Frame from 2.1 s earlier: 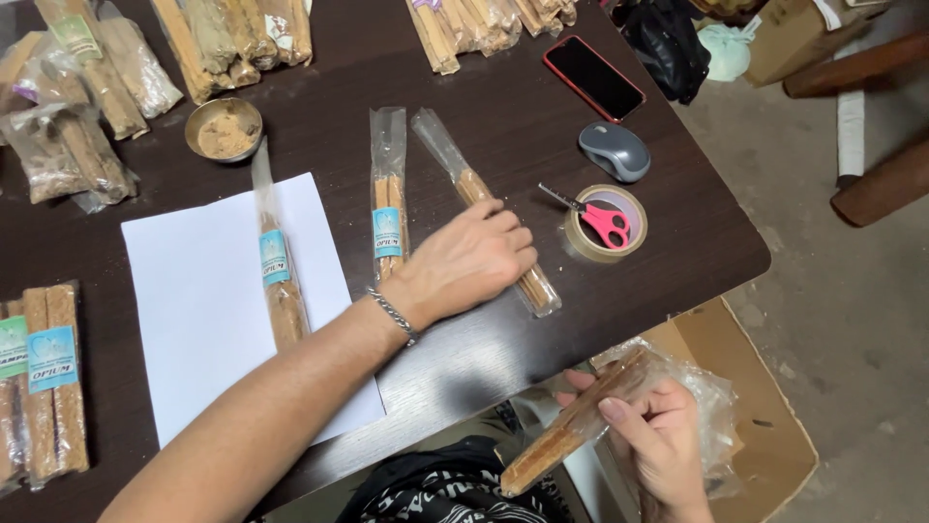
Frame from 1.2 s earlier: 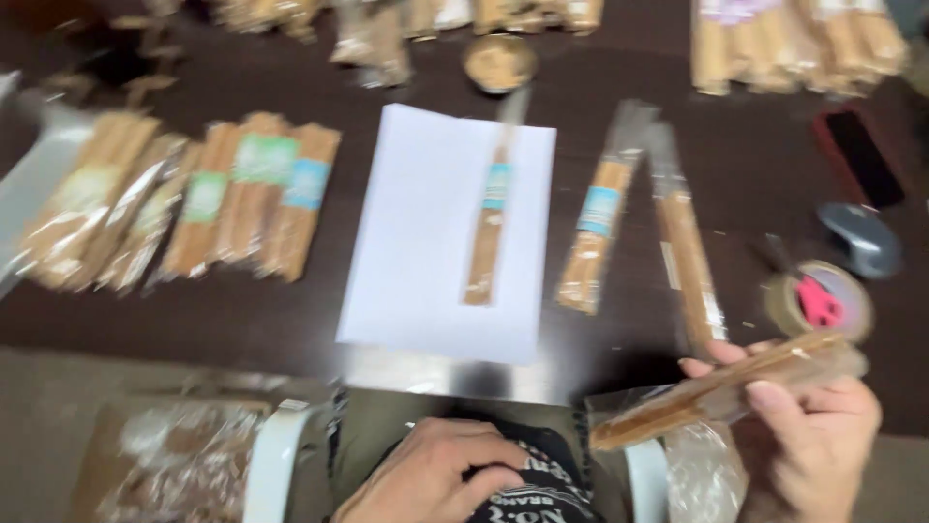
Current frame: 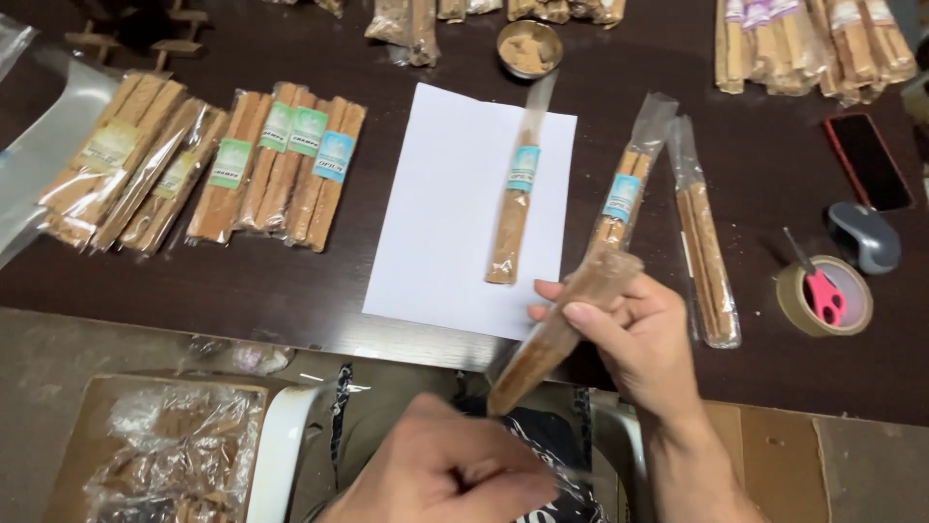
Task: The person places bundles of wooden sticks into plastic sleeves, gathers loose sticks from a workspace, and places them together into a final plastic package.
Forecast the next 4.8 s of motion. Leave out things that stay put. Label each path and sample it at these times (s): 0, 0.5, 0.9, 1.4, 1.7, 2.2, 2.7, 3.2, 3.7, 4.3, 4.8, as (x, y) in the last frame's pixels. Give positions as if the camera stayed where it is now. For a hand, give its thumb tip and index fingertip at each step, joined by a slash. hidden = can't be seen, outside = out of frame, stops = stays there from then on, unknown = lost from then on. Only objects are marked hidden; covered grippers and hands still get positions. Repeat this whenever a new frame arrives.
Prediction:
sealed stick packet with blue label: (563, 331) (567, 328) (567, 339) (572, 178) (581, 131) (607, 111) (604, 115) (577, 140) (404, 152) (372, 188) (367, 169)
left hand: (548, 473)/(512, 503) (551, 358)/(513, 419) (547, 354)/(504, 414) (559, 204)/(524, 279) (581, 135)/(543, 210) (564, 195)/(538, 143) (609, 154)/(568, 189) (519, 196)/(554, 195) (404, 207)/(372, 203) (351, 297)/(342, 279) (348, 227)/(343, 230)
right hand: (568, 313)/(562, 295) (565, 319)/(559, 300) (562, 330)/(562, 314) (564, 152)/(557, 122) (579, 80)/(583, 60) (615, 54)/(632, 47) (580, 113)/(611, 41) (592, 106)/(578, 84) (580, 207)/(573, 144) (727, 344)/(716, 296) (712, 356)/(707, 318)

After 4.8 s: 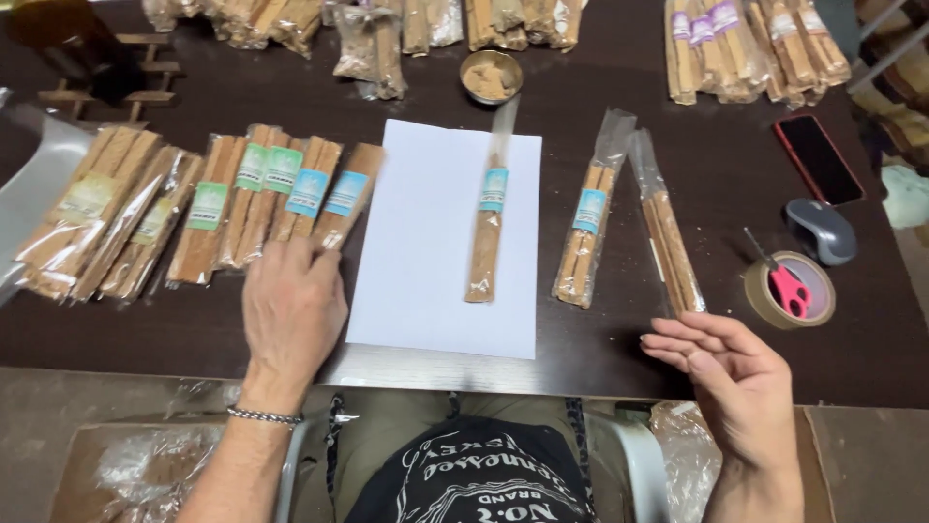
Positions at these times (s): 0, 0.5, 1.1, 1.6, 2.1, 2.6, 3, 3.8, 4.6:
plastic sleeve with blue label: (666, 232) (666, 232) (697, 216) (689, 199) (653, 192) (650, 202) (444, 165) (437, 207) (437, 207)
bundle of wooden sticks: (674, 259) (674, 259) (710, 240) (698, 241) (656, 239) (644, 250) (441, 209) (432, 236) (432, 236)
open stick packet with blue label: (592, 208) (592, 208) (592, 208) (592, 208) (592, 208) (592, 208) (592, 208) (612, 203) (674, 193)
left hand: (329, 257)/(325, 260) (542, 251)/(519, 211) (596, 221)/(569, 192) (693, 185)/(676, 173) (663, 118)/(668, 150) (644, 214)/(639, 191) (454, 164)/(438, 128) (606, 234)/(593, 182) (606, 293)/(607, 252)
right hand: (690, 356)/(682, 319) (704, 328)/(719, 297) (679, 262)/(705, 229) (674, 274)/(655, 242) (601, 311)/(606, 279) (608, 305)/(600, 283) (645, 304)/(652, 260) (649, 230)/(640, 209) (710, 125)/(691, 121)

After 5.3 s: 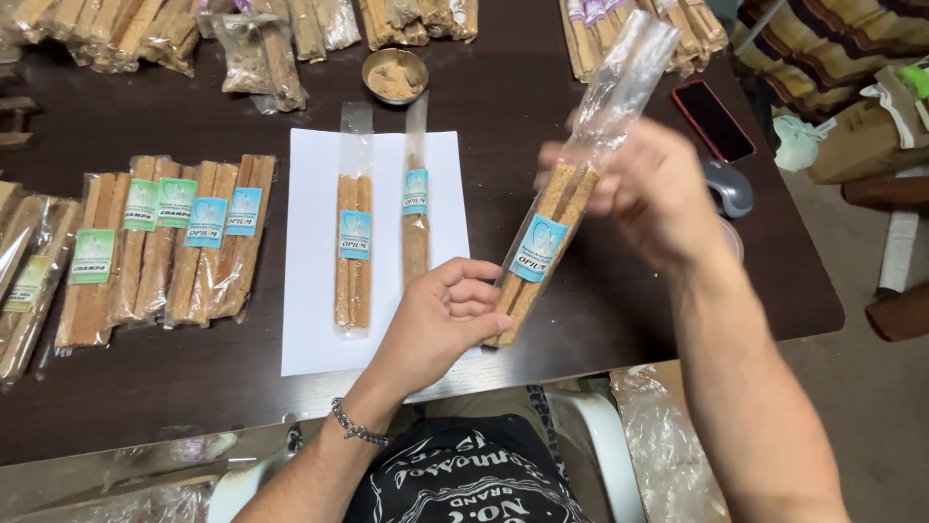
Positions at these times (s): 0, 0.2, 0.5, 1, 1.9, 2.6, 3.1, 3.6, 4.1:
plastic sleeve with blue label: (354, 221) (354, 221) (354, 221) (354, 221) (349, 224) (363, 307) (337, 269) (315, 99) (285, 66)
bundle of wooden sticks: (353, 253) (353, 253) (353, 253) (353, 253) (346, 245) (342, 327) (320, 275) (330, 134) (367, 166)
open stick packet with blue label: (559, 215) (553, 212) (575, 206) (566, 203) stops
open stick packet with blue label: (415, 198) (415, 198) (415, 198) (415, 198) (456, 192) (545, 185) stops
left hand: (514, 323)/(505, 278) (513, 328)/(499, 275) (469, 377)/(459, 329) (488, 363)/(463, 332) (359, 294)/(325, 251) (328, 374)/(269, 329) (231, 324)/(235, 319) (241, 17)/(227, 39) outside
right hand: (607, 139)/(572, 128) (537, 210)/(537, 188) (568, 188)/(567, 164) (533, 265)/(501, 288) (457, 299)/(462, 272) (359, 308)/(346, 289) (341, 285)/(320, 271) (352, 230)/(339, 195) (356, 207)/(338, 186)

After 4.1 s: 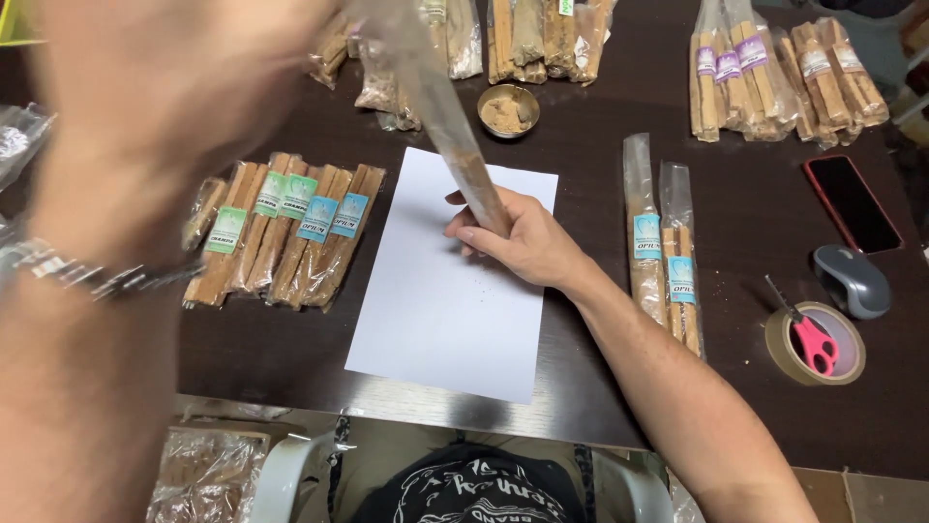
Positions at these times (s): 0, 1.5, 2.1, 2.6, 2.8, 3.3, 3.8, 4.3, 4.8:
plastic sleeve with blue label: (433, 102) (255, 379) (403, 209) (399, 227) stops
bundle of wooden sticks: (479, 196) (480, 275) (490, 287) stops
clear unlabeled plastic sleeve: hidden hidden hidden hidden hidden (22, 239) (50, 235) outside (444, 433)
left hand: outside (189, 435)/(193, 398) (382, 266)/(365, 235) (317, 328)/(306, 298) (187, 341)/(167, 328) (111, 188)/(80, 197) (112, 175)/(76, 170) outside (436, 430)/(439, 457)
right hand: (461, 233)/(449, 210) (522, 251)/(496, 236) (513, 311)/(500, 253) (593, 329)/(598, 304) (635, 320)/(622, 351) (571, 353)/(565, 355) (574, 355)/(568, 355) (585, 353)/(576, 353) (454, 423)/(454, 395)

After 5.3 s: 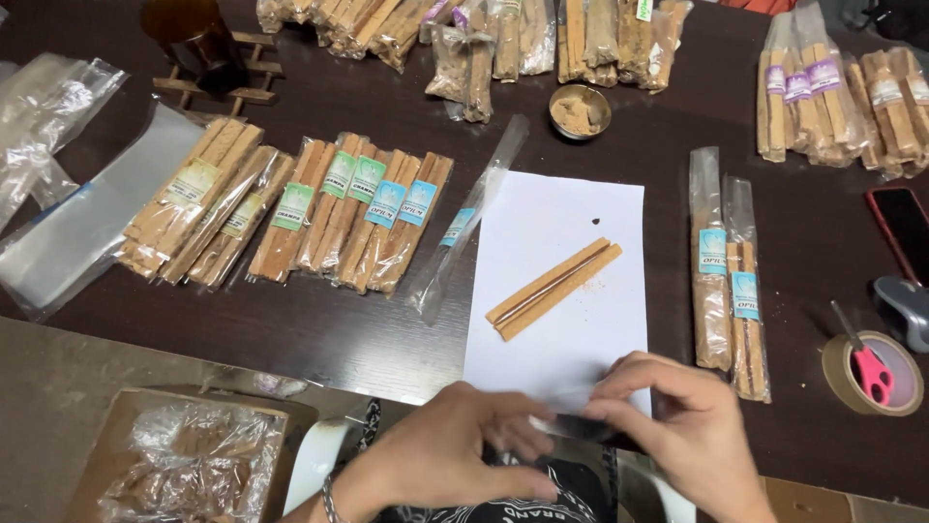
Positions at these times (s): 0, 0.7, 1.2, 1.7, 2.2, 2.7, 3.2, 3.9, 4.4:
clear unlabeled plastic sleeve: (559, 414) (576, 407) (536, 374) (593, 385) (621, 392) (616, 390) (629, 388) (576, 383) (605, 310)
left hand: (530, 452)/(549, 436) (450, 379)/(446, 385) (453, 358)/(446, 375) (628, 443)/(620, 322) (587, 405)/(555, 429) (588, 403)/(573, 431) (597, 413)/(572, 434) (601, 369)/(566, 407) (630, 240)/(619, 259)
right hand: (593, 406)/(595, 402) (707, 386)/(697, 385) (683, 432)/(699, 371) (614, 371)/(638, 359) (662, 368)/(658, 365) (685, 377)/(682, 348) (686, 364)/(672, 360) (685, 363)/(680, 286) (642, 221)/(641, 215)

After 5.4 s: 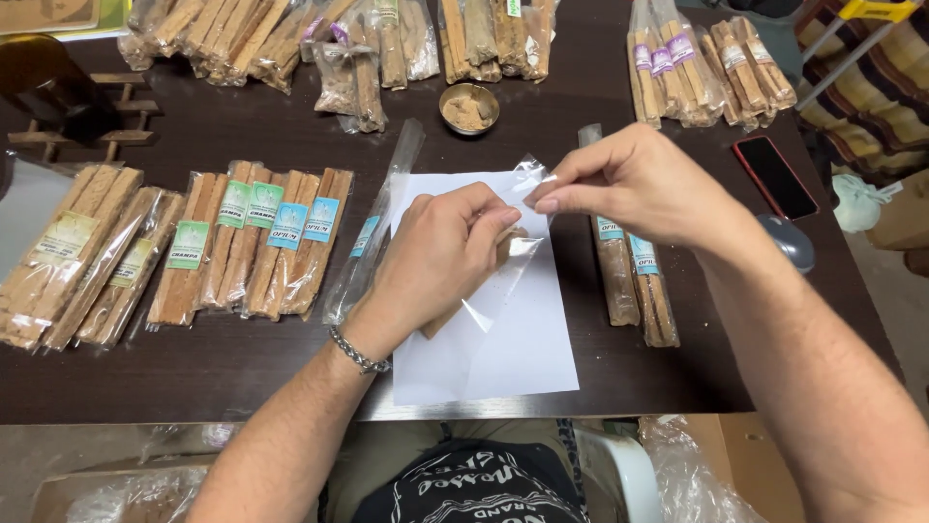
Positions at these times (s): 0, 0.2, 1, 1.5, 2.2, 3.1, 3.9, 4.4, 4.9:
bundle of wooden sticks: (486, 269) (486, 269) (479, 272) (477, 243) (532, 44) (515, 26) (507, 72) (513, 94) (554, 104)
clear unlabeled plastic sleeve: (501, 269) (509, 261) (647, 168) (639, 183) (520, 193) (465, 186) (487, 175) (503, 150) (543, 160)
left hand: (511, 208)/(511, 230) (519, 266)/(506, 288) (480, 268)/(481, 261) (472, 245)/(471, 239) (481, 43)/(453, 16) outside/(485, 14) (533, 22)/(551, 27) (550, 43)/(550, 57) (565, 154)/(575, 81)
right hand: (537, 203)/(527, 195) (575, 169)/(569, 164) (744, 112)/(737, 101) (712, 122)/(708, 108) (575, 175)/(572, 164) (552, 159)/(541, 156) (535, 164)/(528, 146) (547, 81)/(547, 66) (577, 65)/(576, 63)

